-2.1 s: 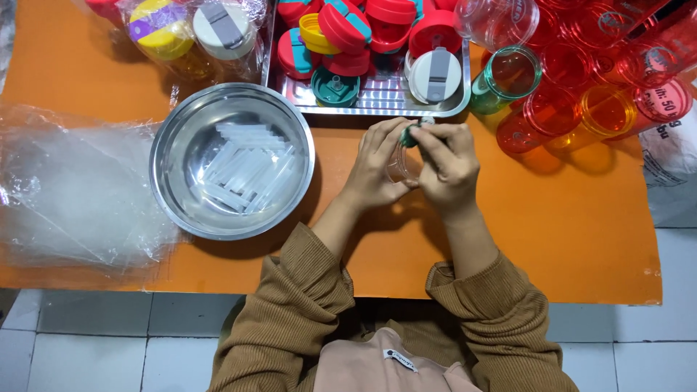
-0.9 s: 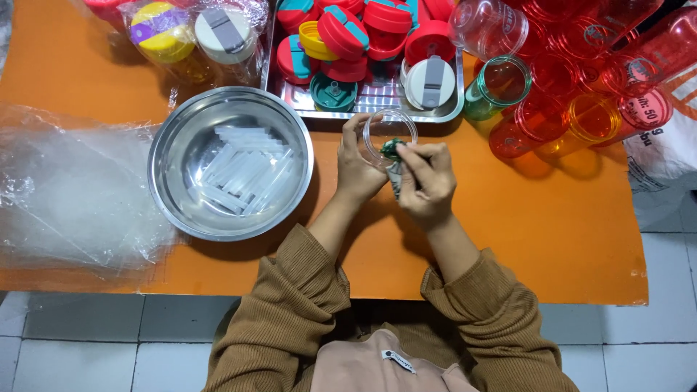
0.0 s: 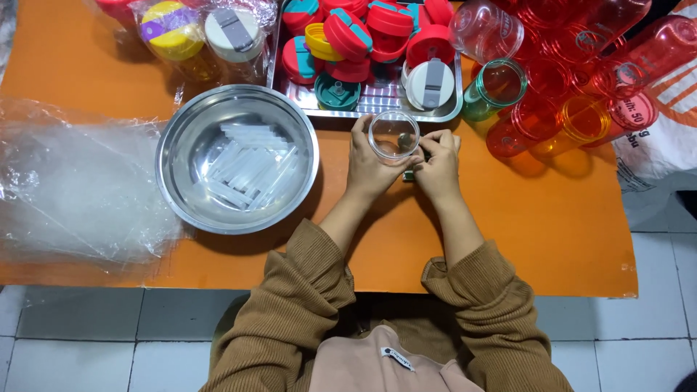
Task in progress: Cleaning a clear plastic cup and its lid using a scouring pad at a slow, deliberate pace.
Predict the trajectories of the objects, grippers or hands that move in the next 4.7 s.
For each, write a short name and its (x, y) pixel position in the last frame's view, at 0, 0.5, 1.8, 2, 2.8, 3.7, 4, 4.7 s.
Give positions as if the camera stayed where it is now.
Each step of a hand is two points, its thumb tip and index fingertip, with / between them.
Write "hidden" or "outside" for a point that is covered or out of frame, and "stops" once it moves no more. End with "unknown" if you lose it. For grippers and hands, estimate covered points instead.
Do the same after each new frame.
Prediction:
clear plastic cup: (393, 139) (376, 140) stops
green patterned scouring pad: (408, 166) (415, 172) (415, 172) (415, 172) (415, 172) (411, 147) (413, 159) (423, 152)
translucent plastic straw: hidden hidden hidden (258, 167) (338, 127) (370, 131) (410, 120) (428, 133)
left hand: (417, 161)/(367, 115) (387, 172)/(383, 153) (261, 190)/(254, 167) (257, 179)/(244, 145) (338, 122)/(347, 121) (378, 140)/(378, 124) (412, 139)/(409, 124) (418, 150)/(414, 166)
right hand: (415, 149)/(410, 139) (413, 164)/(404, 152) (270, 183)/(265, 177) (267, 172)/(262, 166) (426, 166)/(430, 130) (404, 156)/(422, 122) (408, 158)/(407, 139) (420, 153)/(416, 131)

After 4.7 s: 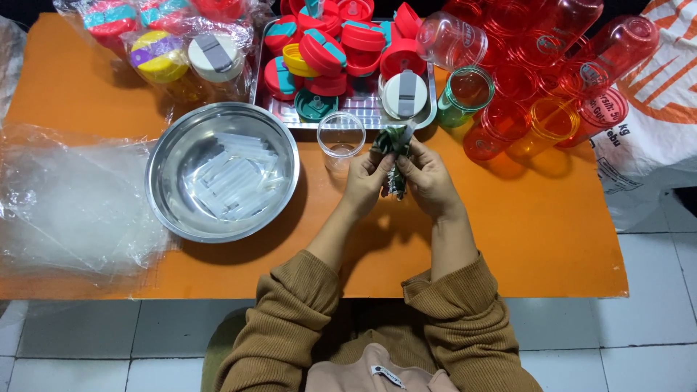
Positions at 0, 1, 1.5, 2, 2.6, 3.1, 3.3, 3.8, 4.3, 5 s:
green patterned scouring pad: (392, 156) (410, 143) (409, 145) (414, 152) (392, 165) (414, 141) (391, 149) (383, 150) (418, 147) (384, 152)
translucent plastic straw: (403, 139) (403, 160) (402, 160) (396, 160) (369, 154) (368, 160) (392, 157) (396, 137) (410, 168) (393, 141)
left hand: (395, 156)/(392, 172) (395, 159)/(396, 188) (396, 160)/(395, 182) (389, 156)/(391, 161) (381, 158)/(378, 155) (367, 157)/(382, 162) (386, 164)/(391, 179) (382, 159)/(385, 189) (410, 175)/(393, 196) (381, 161)/(383, 193)
right hand: (395, 158)/(390, 138) (427, 128)/(411, 129) (418, 134)/(407, 132) (422, 143)/(435, 137) (397, 151)/(389, 170) (436, 131)/(411, 150) (401, 144)/(388, 147) (392, 153)/(380, 151) (435, 136)/(419, 146) (389, 151)/(381, 155)

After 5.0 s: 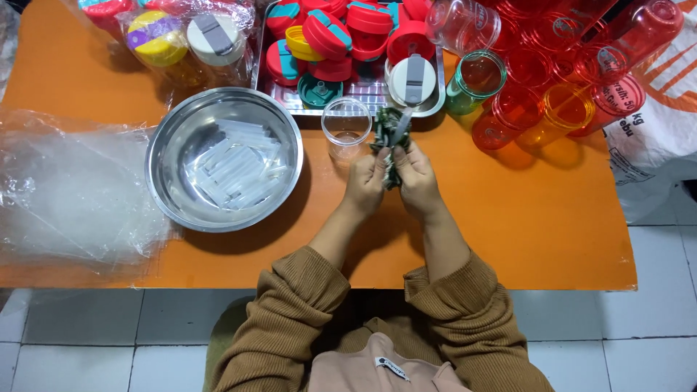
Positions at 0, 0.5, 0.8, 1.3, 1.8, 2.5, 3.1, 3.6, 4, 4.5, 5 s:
green patterned scouring pad: (390, 142) (431, 135) (392, 158) (394, 154) (406, 149) (412, 141) (372, 146) (393, 153) (383, 154) (423, 133) (394, 169)
translucent plastic straw: (399, 131) (402, 150) (358, 147) (381, 142) (403, 137) (416, 157) (399, 134) (418, 136) (404, 126) (407, 147) (371, 161)
left hand: (386, 151)/(387, 184) (396, 154)/(397, 163) (363, 148)/(364, 151) (384, 151)/(388, 144) (394, 153)/(396, 180) (411, 162)/(404, 186) (391, 155)/(391, 183) (393, 157)/(394, 194) (386, 150)/(387, 185) (397, 159)/(388, 184) (384, 170)/(363, 183)
right hand: (395, 141)/(386, 145) (443, 125)/(431, 120) (391, 155)/(394, 144) (400, 140)/(392, 144) (418, 132)/(405, 137) (441, 126)/(424, 128) (399, 148)/(395, 134) (406, 147)/(396, 155) (399, 151)/(392, 150) (441, 117)/(433, 124) (403, 145)/(403, 140)

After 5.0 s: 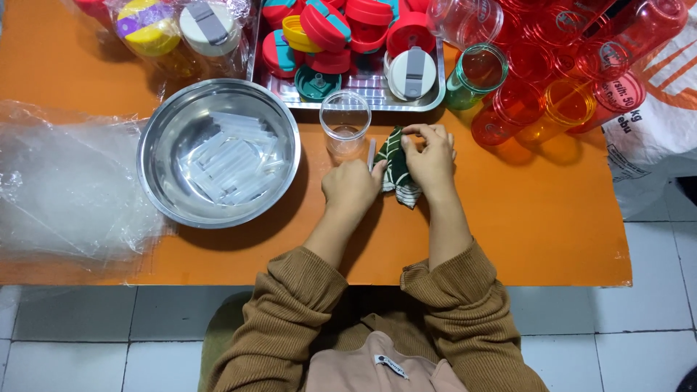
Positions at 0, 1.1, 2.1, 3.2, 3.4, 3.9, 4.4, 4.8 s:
green patterned scouring pad: (399, 167) (402, 183) stops
left hand: (384, 165)/(363, 179) (435, 112)/(418, 104) (435, 88)/(416, 75) (423, 91)/(402, 71) (421, 91)/(404, 72) (429, 85)/(412, 65) (421, 95)/(403, 76) (419, 96)/(398, 72)
right hand: (403, 140)/(403, 135) (416, 117)/(412, 103) (418, 116)/(435, 105) (411, 123)/(413, 118) (408, 123)/(409, 120) (409, 124)/(410, 129) (408, 131)/(407, 137) (420, 122)/(415, 112)

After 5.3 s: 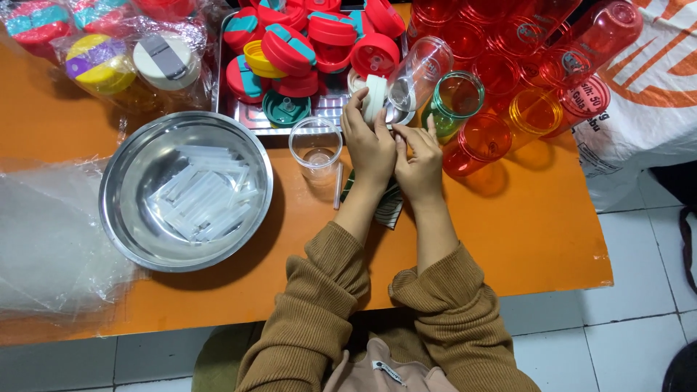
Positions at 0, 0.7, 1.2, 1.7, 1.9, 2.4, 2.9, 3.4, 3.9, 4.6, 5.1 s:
green patterned scouring pad: (384, 205) (385, 209) (405, 173) (379, 180) (377, 180) (353, 180) (368, 162) (362, 180) (364, 166) (359, 183) (386, 185)
white lid with grey flap: (374, 98) (405, 143) (381, 157) (384, 154) (385, 152) (378, 151) (376, 159) (362, 158) stops
left hand: (383, 108)/(365, 90) (372, 135)/(379, 117) (382, 160)/(373, 148) (355, 145)/(371, 133) (358, 145)/(372, 134) (350, 147)/(367, 135) (350, 147)/(372, 136) (326, 146)/(361, 130) (362, 168)/(378, 159) (337, 154)/(356, 133) (338, 157)/(360, 138)
right hand: (399, 134)/(392, 126) (382, 185)/(382, 186) (412, 173)/(412, 153) (388, 184)/(382, 170) (382, 184)/(375, 172) (357, 193)/(346, 170) (376, 170)/(375, 141) (372, 189)/(367, 160) (361, 184)/(370, 143) (362, 191)/(364, 174) (382, 186)/(388, 165)

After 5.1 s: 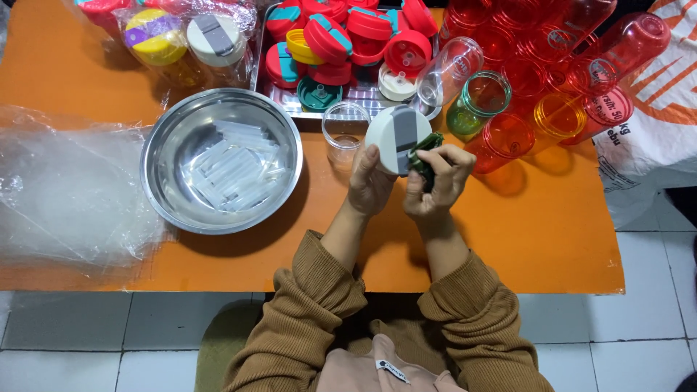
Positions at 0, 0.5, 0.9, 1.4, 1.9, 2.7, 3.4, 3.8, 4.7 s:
green patterned scouring pad: (425, 158) (429, 149) (416, 134) (380, 154) (395, 133) (401, 132) (372, 159) (385, 169) (401, 145)
white lid with grey flap: (399, 139) (401, 143) (391, 143) (386, 138) (386, 147) (384, 151) (375, 136) (380, 144) (385, 154)
left hand: (372, 138)/(394, 123) (379, 141)/(400, 121) (362, 136)/(383, 102) (353, 141)/(382, 108) (359, 138)/(383, 109) (366, 151)/(383, 114) (343, 138)/(369, 108) (347, 144)/(370, 107) (360, 136)/(389, 114)
right hand: (411, 170)/(419, 150) (424, 163)/(420, 146) (414, 157)/(409, 130) (377, 181)/(364, 162) (393, 170)/(388, 126) (407, 150)/(402, 125) (372, 184)/(361, 166) (387, 175)/(380, 159) (404, 165)/(398, 138)

